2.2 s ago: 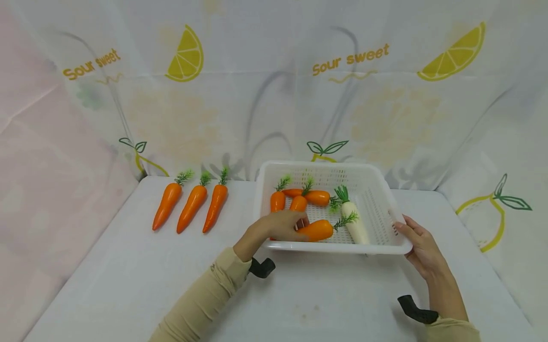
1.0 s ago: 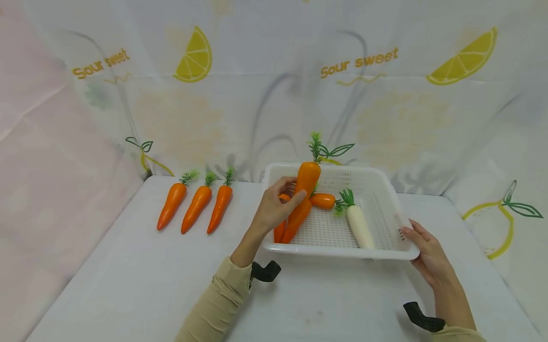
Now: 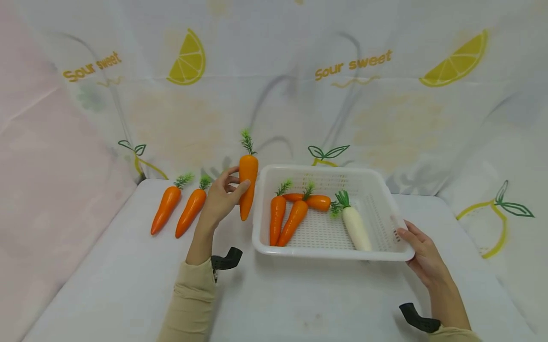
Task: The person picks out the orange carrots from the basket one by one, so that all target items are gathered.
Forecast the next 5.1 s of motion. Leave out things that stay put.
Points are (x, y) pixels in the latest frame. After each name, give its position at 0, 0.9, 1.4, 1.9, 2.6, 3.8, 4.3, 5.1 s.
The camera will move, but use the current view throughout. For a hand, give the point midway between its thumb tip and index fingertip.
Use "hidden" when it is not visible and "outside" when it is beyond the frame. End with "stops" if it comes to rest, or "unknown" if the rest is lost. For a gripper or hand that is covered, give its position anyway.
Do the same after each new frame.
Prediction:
orange toy carrot: (247, 184) (236, 206) (235, 209) (235, 214) (233, 214) (238, 217) stops
left hand: (241, 175) (228, 195) (227, 200) (228, 205) (226, 204) (251, 183) (271, 189) (286, 199)

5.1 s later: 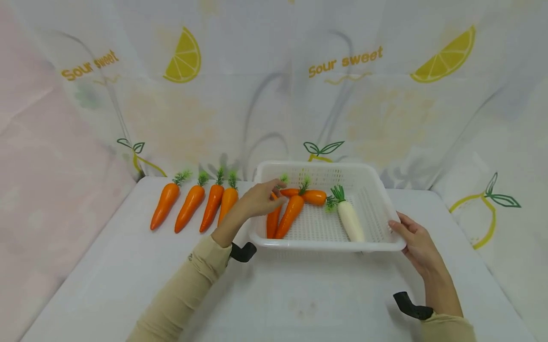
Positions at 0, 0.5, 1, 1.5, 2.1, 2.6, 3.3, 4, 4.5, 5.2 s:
orange toy carrot: (291, 215) (291, 215) (291, 215) (291, 215) (291, 215) (292, 212) (295, 203) (281, 183) (259, 180) (243, 189)
left hand: (282, 195) (285, 196) (290, 198) (291, 205) (293, 204) (296, 204) (298, 190) (278, 169) (257, 161) (237, 171)

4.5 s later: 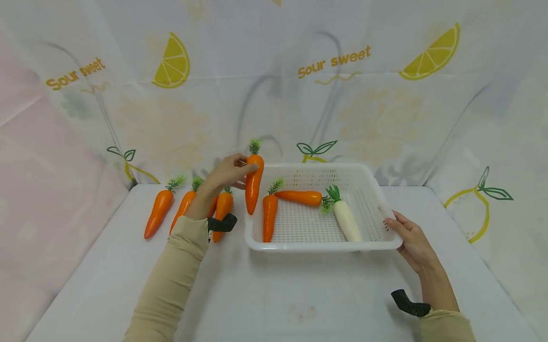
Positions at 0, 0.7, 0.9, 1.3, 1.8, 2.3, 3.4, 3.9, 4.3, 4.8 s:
orange toy carrot: (253, 182) (236, 193) (237, 198) (239, 209) (240, 214) (239, 218) (239, 211) stops
left hand: (249, 164) (231, 174) (232, 180) (235, 191) (237, 195) (239, 197) (240, 184) (240, 167) (261, 167) (285, 175)

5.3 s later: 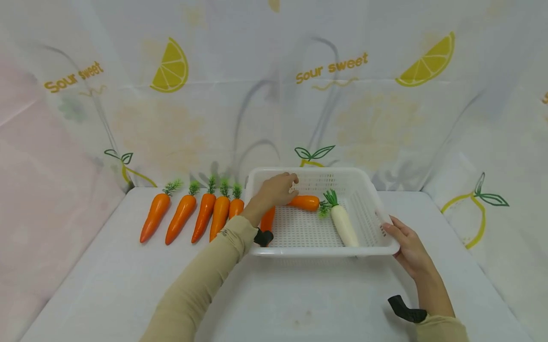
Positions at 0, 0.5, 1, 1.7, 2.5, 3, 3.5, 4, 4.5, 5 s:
orange toy carrot: (303, 202) (303, 202) (305, 202) (304, 206) (309, 203) (310, 202) (311, 200) (312, 183) (293, 174) (255, 176)
left hand: (294, 188) (301, 195) (303, 202) (303, 207) (305, 206) (309, 204) (311, 204) (312, 186) (292, 170) (254, 169)

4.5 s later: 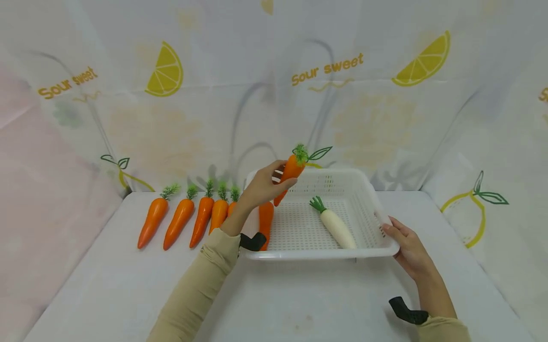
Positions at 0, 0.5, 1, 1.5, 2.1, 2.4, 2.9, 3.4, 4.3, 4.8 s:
orange toy carrot: (289, 177) (251, 179) (240, 182) (208, 203) (184, 222) (186, 217) (188, 221) (189, 220) (182, 225) (182, 225)
left hand: (289, 172) (251, 171) (237, 173) (205, 195) (181, 214) (181, 207) (184, 208) (184, 209) (199, 198) (247, 194)

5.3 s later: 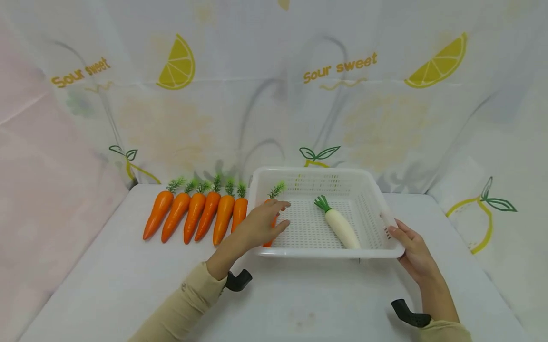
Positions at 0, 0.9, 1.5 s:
left hand: (285, 215) (286, 223) (288, 242)

